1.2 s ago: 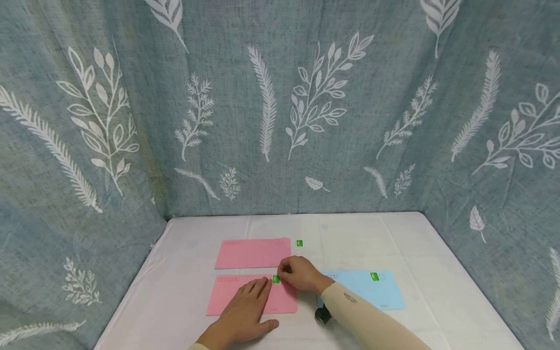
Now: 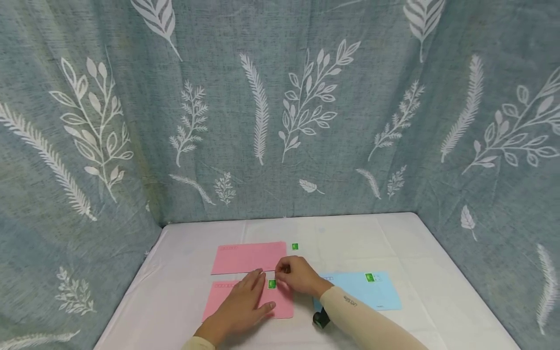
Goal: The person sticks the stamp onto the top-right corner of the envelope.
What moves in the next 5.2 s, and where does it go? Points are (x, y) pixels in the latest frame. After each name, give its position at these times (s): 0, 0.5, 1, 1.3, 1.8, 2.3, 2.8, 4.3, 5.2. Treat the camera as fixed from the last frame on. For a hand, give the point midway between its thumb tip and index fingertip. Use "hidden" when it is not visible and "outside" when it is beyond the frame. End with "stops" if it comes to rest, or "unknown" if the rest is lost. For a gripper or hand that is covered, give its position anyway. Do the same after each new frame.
small green postage stamp: (295, 246) (295, 246) (295, 246) (295, 246) (294, 246) (295, 247) (295, 245) (284, 245) (274, 246)
left hand: (260, 285) (260, 267) unknown
right hand: (266, 272) (277, 254) (285, 244) (285, 242) (285, 243) (286, 245) (286, 243) (275, 239) (266, 241)

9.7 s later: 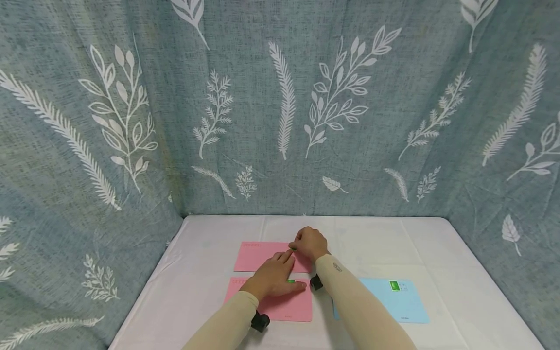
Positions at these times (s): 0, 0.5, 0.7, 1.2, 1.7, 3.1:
right hand: (282, 243) (282, 242) (283, 242) (286, 242) (286, 240) (292, 234)

